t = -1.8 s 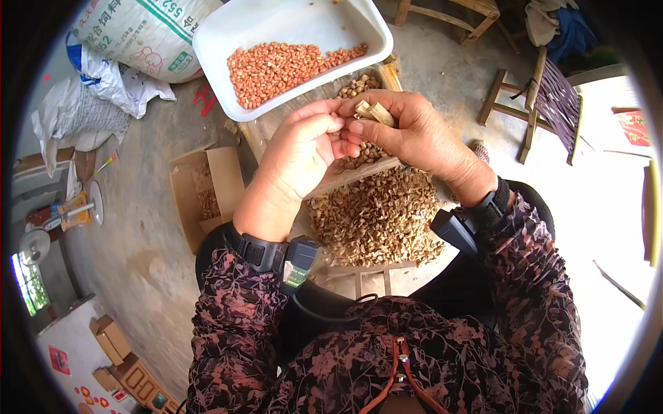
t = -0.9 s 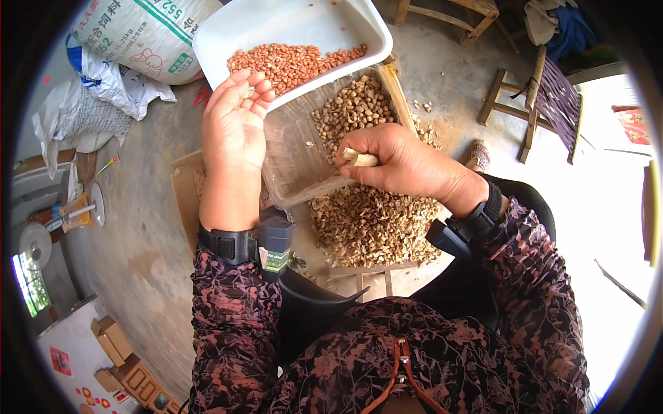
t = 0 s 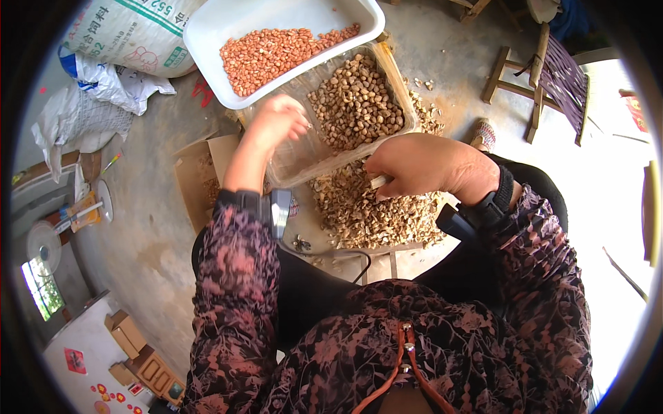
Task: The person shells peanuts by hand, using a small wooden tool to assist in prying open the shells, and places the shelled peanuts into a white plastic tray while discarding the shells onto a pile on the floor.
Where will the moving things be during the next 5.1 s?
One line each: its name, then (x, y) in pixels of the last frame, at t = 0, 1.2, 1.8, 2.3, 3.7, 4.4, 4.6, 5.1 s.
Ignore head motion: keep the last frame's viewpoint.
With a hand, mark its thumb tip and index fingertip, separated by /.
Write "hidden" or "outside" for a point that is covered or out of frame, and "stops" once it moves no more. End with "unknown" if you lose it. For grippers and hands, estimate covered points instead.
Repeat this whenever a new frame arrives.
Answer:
small wooden shelling tool: (379, 182) (380, 182) (379, 179) (386, 152) (399, 101) (370, 75) (369, 74) (373, 78)
peanut pod: hidden hidden hidden hidden (376, 94) (353, 72) (343, 70) (356, 78)
left hand: (301, 114)/(303, 114) (312, 131)/(309, 128) (322, 119)/(320, 118) (299, 97)/(299, 99) (360, 85)/(366, 81) (349, 78)/(354, 72) (347, 76)/(343, 69) (357, 89)/(352, 75)
right hand: (382, 195)/(386, 180) (385, 190)/(390, 178) (383, 189)/(389, 177) (390, 159)/(394, 149) (382, 118)/(401, 109) (364, 90)/(372, 92) (365, 87)/(368, 84) (362, 90)/(362, 81)

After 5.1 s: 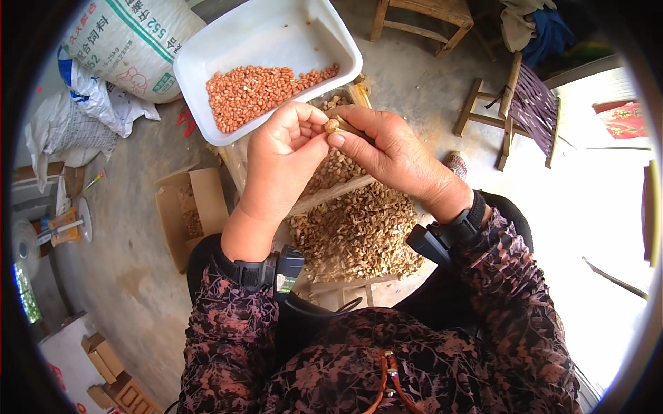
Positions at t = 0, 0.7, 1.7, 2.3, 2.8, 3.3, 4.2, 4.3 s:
small wooden shelling tool: (347, 126) (340, 122) (348, 135) (363, 121) (369, 110) (357, 122) (389, 111) (413, 97)
left hand: (332, 136)/(328, 123) (311, 122)/(324, 123) (317, 127)/(320, 133) (320, 117)/(332, 115) (327, 117)/(337, 103) (335, 134)/(347, 113) (299, 127)/(302, 126) (318, 142)/(319, 139)
right hand: (336, 138)/(337, 129) (334, 137)/(338, 126) (333, 145)/(333, 130) (334, 132)/(332, 126) (337, 110)/(333, 115) (333, 129)/(333, 122) (357, 123)/(353, 127) (379, 91)/(372, 105)

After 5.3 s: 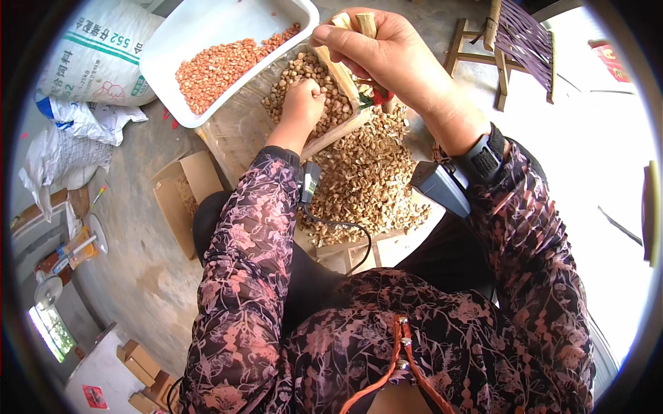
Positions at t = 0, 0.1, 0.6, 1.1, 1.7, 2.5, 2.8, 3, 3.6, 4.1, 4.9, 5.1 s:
small wooden shelling tool: (360, 28) (361, 22) (389, 127) (344, 247) (283, 282) (324, 247) (329, 228) (331, 207) (315, 210) (304, 224) (296, 232) (291, 229)
peanut pod: hidden hidden (284, 159) (317, 239) (269, 286) (289, 256) (296, 237) (294, 224) hidden hidden hidden hidden
peanut pod: hidden hidden hidden hidden hidden hidden hidden hidden (289, 209) (286, 217) (283, 230) (277, 227)
left hand: (323, 98)/(317, 94) (316, 99)/(311, 98) (274, 172)/(283, 162) (305, 246)/(307, 235) (264, 293)/(255, 289) (274, 253)/(294, 253) (281, 231)/(303, 237) (282, 227)/(305, 233) (271, 215)/(293, 208) (272, 230)/(285, 217) (269, 232)/(270, 225) (270, 230)/(267, 222)
right hand: (318, 35)/(327, 47) (322, 32)/(325, 44) (356, 140)/(355, 140) (336, 275)/(327, 241) (291, 310)/(266, 263) (300, 262)/(302, 255) (304, 244)/(305, 242) (302, 226)/(307, 226) (320, 239)/(308, 211) (311, 242)/(299, 221) (301, 252)/(274, 222) (294, 252)/(272, 222)

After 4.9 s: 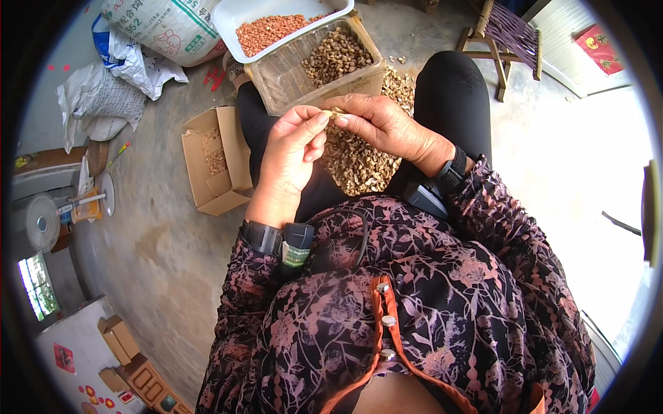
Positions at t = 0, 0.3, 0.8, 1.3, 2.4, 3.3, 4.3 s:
small wooden shelling tool: (341, 112) (337, 111) (341, 108) (339, 105) (335, 102) hidden (329, 101)
left hand: (319, 117)/(320, 115) (320, 114)/(319, 110) (323, 116)/(321, 107) (326, 119)/(321, 98) (313, 107)/(317, 92) (323, 106)/(328, 104) (313, 102)/(322, 106)
right hand: (342, 124)/(326, 106) (336, 125)/(324, 108) (335, 119)/(327, 108) (335, 118)/(328, 105) (329, 116)/(320, 99) (328, 125)/(324, 113) (327, 112)/(329, 104)

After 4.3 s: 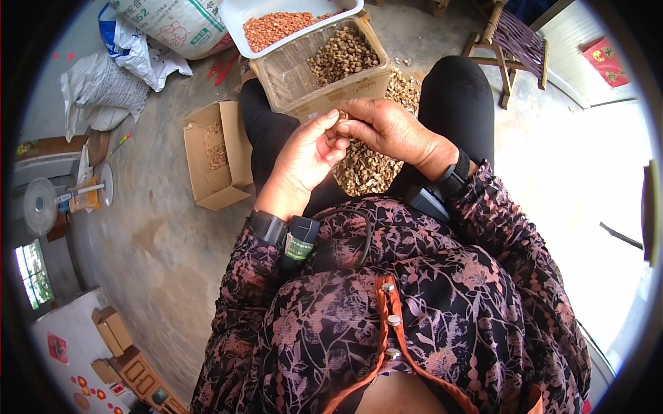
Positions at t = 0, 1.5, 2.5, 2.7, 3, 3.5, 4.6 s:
small wooden shelling tool: (347, 116) (353, 125) (355, 116) (353, 117) (365, 101) (347, 125) (344, 102)
peanut pod: (341, 117) (336, 133) (335, 135) (335, 138) hidden hidden hidden
peanut pod: hidden hidden hidden hidden (326, 134) hidden (330, 111)
left hand: (331, 114)/(339, 118) (334, 124)/(344, 121) (334, 138)/(346, 124) (334, 137)/(345, 122) (309, 107)/(338, 106) (298, 100)/(334, 101) (314, 112)/(323, 110)
right hand: (345, 127)/(347, 118) (340, 142)/(345, 126) (338, 131)/(344, 126) (336, 134)/(342, 127) (346, 108)/(349, 104) (335, 137)/(332, 126) (341, 110)/(341, 105)

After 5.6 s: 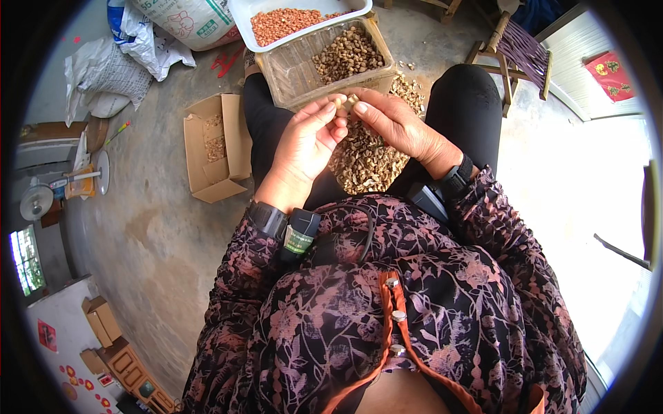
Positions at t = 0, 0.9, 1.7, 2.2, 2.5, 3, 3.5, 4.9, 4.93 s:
small wooden shelling tool: (354, 100) (353, 106) (352, 107) (353, 109) (353, 107) hidden hidden (356, 115) (357, 114)
left hand: (330, 105)/(343, 98) (337, 113)/(348, 112) (336, 111)/(344, 114) (337, 112)/(342, 117) (336, 112)/(343, 115) (347, 111)/(356, 103) (342, 110)/(349, 110) (332, 109)/(334, 118) (331, 108)/(333, 117)
right hand: (360, 107)/(348, 102) (352, 119)/(344, 100) (352, 119)/(345, 101) (351, 119)/(343, 106) (351, 117)/(344, 108) (352, 121)/(343, 109) (349, 125)/(346, 118) stops

